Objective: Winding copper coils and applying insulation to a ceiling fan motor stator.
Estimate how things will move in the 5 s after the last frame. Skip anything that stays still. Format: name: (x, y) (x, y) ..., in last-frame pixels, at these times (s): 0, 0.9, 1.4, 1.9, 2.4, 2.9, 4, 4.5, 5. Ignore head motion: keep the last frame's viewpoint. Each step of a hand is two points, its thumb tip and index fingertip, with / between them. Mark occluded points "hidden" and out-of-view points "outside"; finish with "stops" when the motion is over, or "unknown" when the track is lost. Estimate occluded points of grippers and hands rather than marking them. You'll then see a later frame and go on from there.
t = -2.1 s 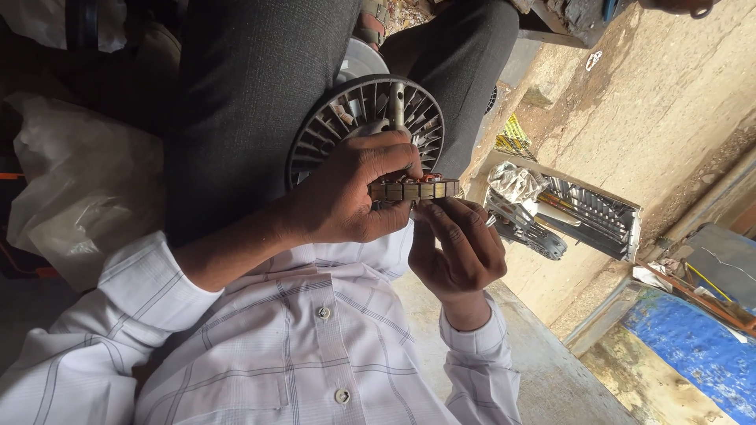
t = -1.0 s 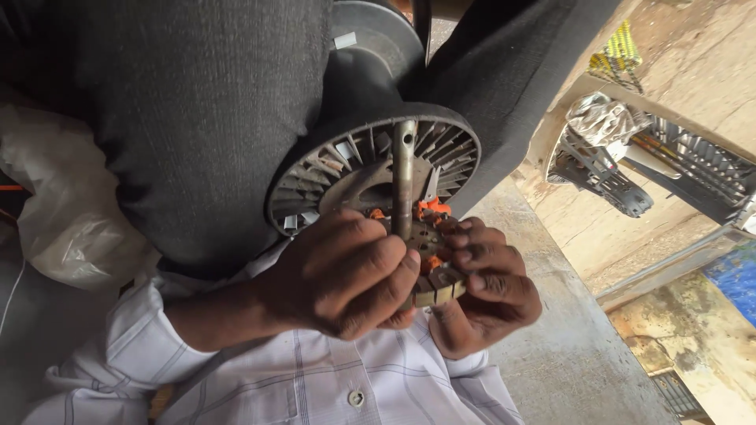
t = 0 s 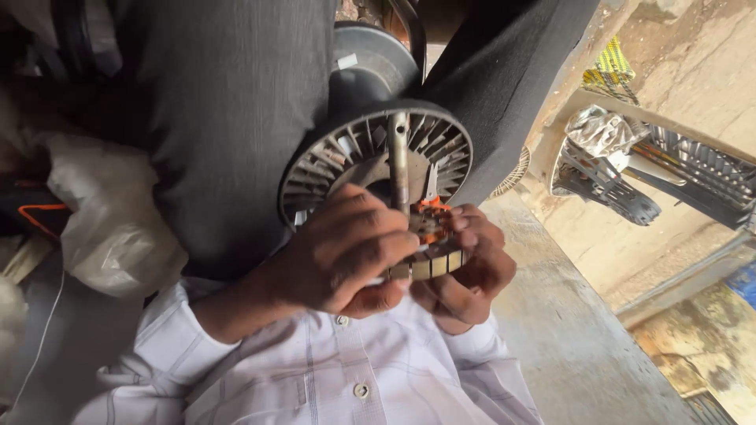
fan stator with copper coils and shaft: (411, 244) (400, 195) (400, 195) (400, 195) (390, 213) (391, 213) (391, 208) stops
small white insulation piece: hidden (325, 223) (337, 240) (373, 250) (419, 262) (402, 257) (398, 248) (397, 248) (390, 242)
left hand: (408, 279)/(410, 241) (318, 227)/(330, 222) (331, 233)/(324, 228) (351, 294)/(345, 281) (402, 281)/(409, 239) (387, 263)/(388, 233) (389, 258)/(389, 224) (378, 249)/(381, 227) (380, 247)/(379, 220)
right hand: (407, 270)/(437, 281) (441, 309)/(457, 322) (350, 281)/(364, 270) (364, 284)/(390, 308) (421, 256)/(435, 265) (409, 248)/(416, 258) (405, 244)/(408, 251) (399, 240)/(410, 248) (399, 238)/(401, 237)

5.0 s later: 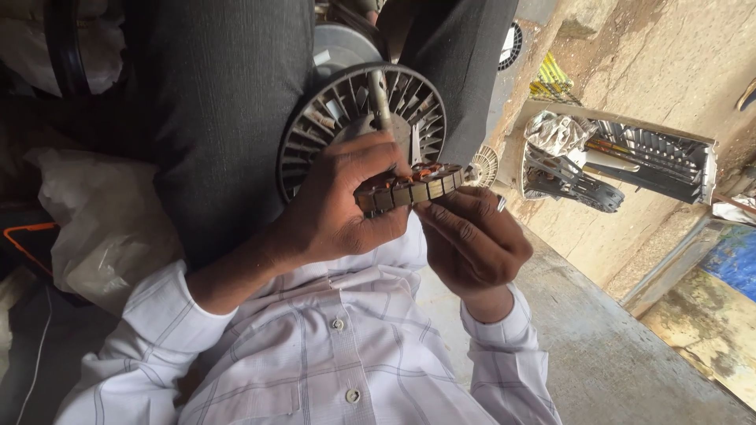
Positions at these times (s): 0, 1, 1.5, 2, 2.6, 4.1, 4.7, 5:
fan stator with copper coils and shaft: (404, 189) (419, 181) (419, 181) (416, 176) (423, 168) (432, 182) (432, 182) (418, 189)
small white insulation piece: hidden hidden hidden hidden hidden (399, 259) (451, 258) (449, 215)
left hand: (404, 210)/(399, 186) (436, 203)/(419, 167) (432, 189)/(432, 172) (431, 207)/(438, 171) (430, 195)/(430, 159) (395, 272)/(400, 263) (423, 268)/(396, 240) (425, 217)/(424, 184)
right hand: (419, 204)/(422, 197) (441, 197)/(476, 195) (442, 199)/(482, 196) (435, 192)/(475, 194) (429, 209)/(454, 201) (397, 269)/(400, 243) (445, 258)/(466, 272) (445, 210)/(458, 214)

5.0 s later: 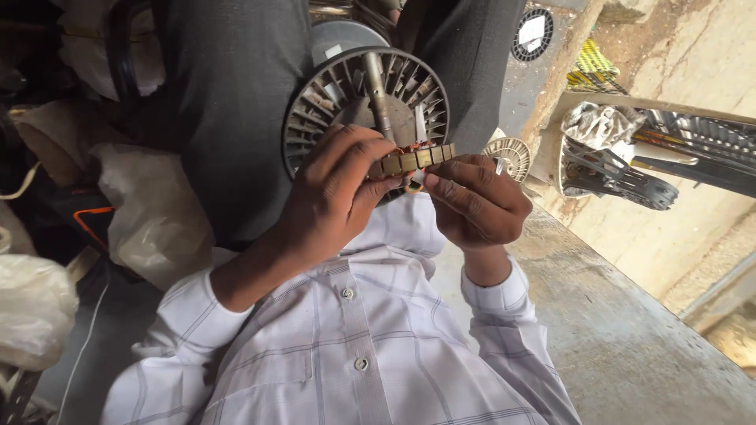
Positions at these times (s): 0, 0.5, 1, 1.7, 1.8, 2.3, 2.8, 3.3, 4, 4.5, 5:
fan stator with copper coils and shaft: (399, 161) (392, 159) (391, 155) (389, 153) (390, 152) (386, 149) (387, 149) (390, 148) (410, 141) (404, 131) (411, 147)
small white insulation piece: (419, 177) (407, 170) (401, 168) (399, 166) (399, 165) hidden hidden hidden hidden hidden hidden
left hand: (398, 180)/(391, 147) (384, 173)/(381, 157) (390, 171)/(383, 153) (388, 169)/(382, 145) (389, 168)/(381, 146) (389, 166)/(382, 149) (390, 165)/(384, 138) (387, 167)/(392, 135) (411, 152)/(401, 140) (420, 139)/(398, 135) (422, 168)/(427, 131)
right hand: (417, 174)/(426, 174) (411, 168)/(416, 167) (410, 164)/(411, 158) (410, 165)/(407, 156) (410, 164)/(407, 154) (412, 162)/(403, 153) (409, 163)/(400, 155) (404, 163)/(414, 154) (436, 174)/(471, 150) (431, 158)/(468, 137) (415, 189)/(436, 177)

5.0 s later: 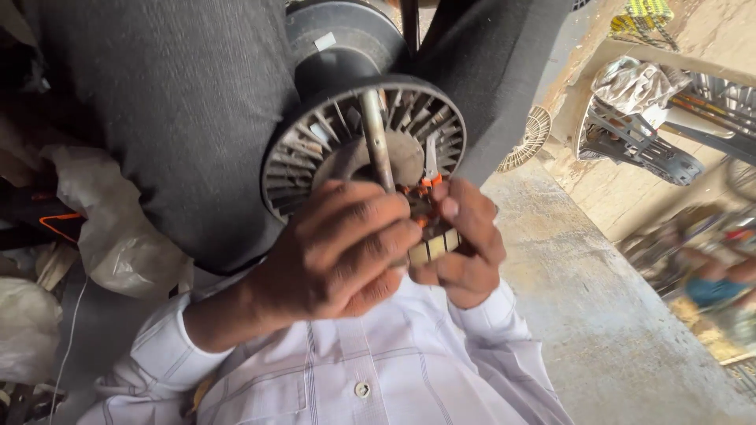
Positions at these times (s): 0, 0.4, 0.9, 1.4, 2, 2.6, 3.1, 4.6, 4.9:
fan stator with copper coils and shaft: (396, 224) (412, 253) (412, 253) (412, 253) (412, 253) (394, 255) (400, 246) (388, 238) (388, 234)
small white insulation piece: hidden hidden hidden (326, 274) (376, 269) (435, 262) (414, 266) (407, 252) (405, 252)
left hand: (406, 267)/(414, 226) (303, 271)/(292, 254) (318, 235)/(315, 226) (314, 271)/(310, 275) (383, 347)/(364, 329) (417, 295)/(407, 251) (389, 269)/(386, 247) (389, 262)/(387, 233) (394, 256)/(388, 232)
right hand: (398, 262)/(423, 249) (469, 282)/(483, 269) (500, 261)/(509, 257) (402, 293)/(405, 283) (372, 336)/(429, 350) (443, 260)/(451, 263) (420, 261)/(428, 268) (412, 244)/(416, 258) (416, 241)/(415, 255)

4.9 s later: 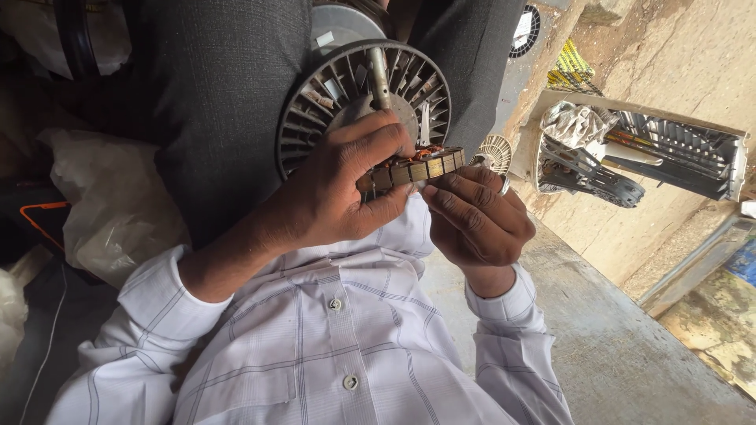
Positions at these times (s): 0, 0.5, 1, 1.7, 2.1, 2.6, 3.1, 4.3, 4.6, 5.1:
fan stator with copper coils and shaft: (405, 169) (406, 176) (406, 181) (404, 175) (406, 173) (411, 176) (409, 174) (411, 163) (418, 165) (420, 159)
small white insulation piece: (421, 185) (471, 196) (435, 203) (422, 196) (417, 191) (424, 194) (418, 194) hidden hidden hidden
left hand: (410, 192)/(406, 164) (435, 210)/(432, 152) (422, 196)/(428, 173) (419, 179)/(425, 163) (416, 182)/(428, 162) (406, 198)/(405, 171) (400, 195)/(394, 181) (428, 181)/(402, 151) (420, 169)/(412, 167) (435, 169)/(416, 168)
right hand: (429, 178)/(430, 182) (474, 197)/(486, 200) (439, 199)/(453, 204) (429, 194)/(431, 197) (419, 192)/(428, 191) (435, 189)/(435, 187) (442, 195)/(430, 190) (436, 192)/(465, 188) (447, 195)/(483, 189) (444, 178)/(488, 188)

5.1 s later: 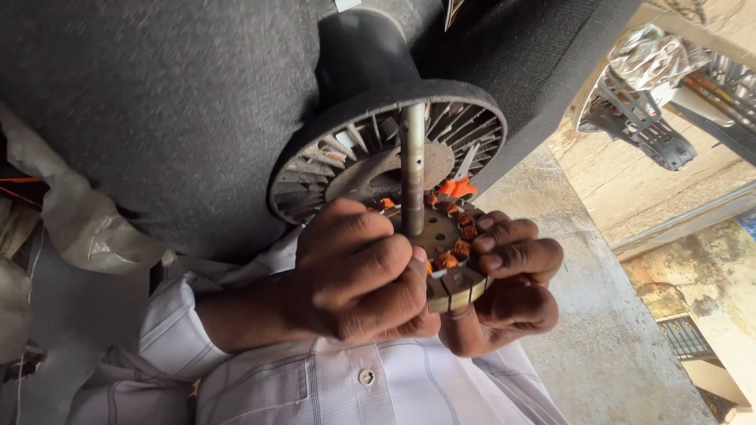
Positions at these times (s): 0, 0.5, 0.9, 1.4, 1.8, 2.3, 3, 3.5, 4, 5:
fan stator with copper coils and shaft: (418, 253) (415, 299) (426, 264) (426, 264) (426, 264) (426, 264) (426, 264) (426, 264) (426, 264) (408, 262)
small white insulation piece: hidden hidden hidden (343, 261) (353, 281) (351, 265) (374, 294) (365, 292) (380, 295) (422, 303)
small white insulation piece: hidden hidden hidden hidden hidden hidden (344, 309) (317, 279) (331, 306) hidden
left hand: (433, 295)/(410, 276) (417, 358)/(433, 321) (324, 281)/(310, 272) (338, 268)/(330, 258) (354, 291)/(343, 281) (345, 262)/(343, 264) (359, 309)/(342, 308) (330, 276)/(345, 275) (374, 355)/(350, 346) (405, 312)/(407, 299)
right hand: (443, 285)/(493, 307) (407, 290)/(443, 322) (505, 326)/(514, 315) (439, 302)/(450, 307) (354, 280)/(360, 270) (360, 267)/(366, 265) (371, 294)/(379, 294) (373, 290)/(374, 297) (366, 369)/(384, 385) (430, 292)/(439, 312)

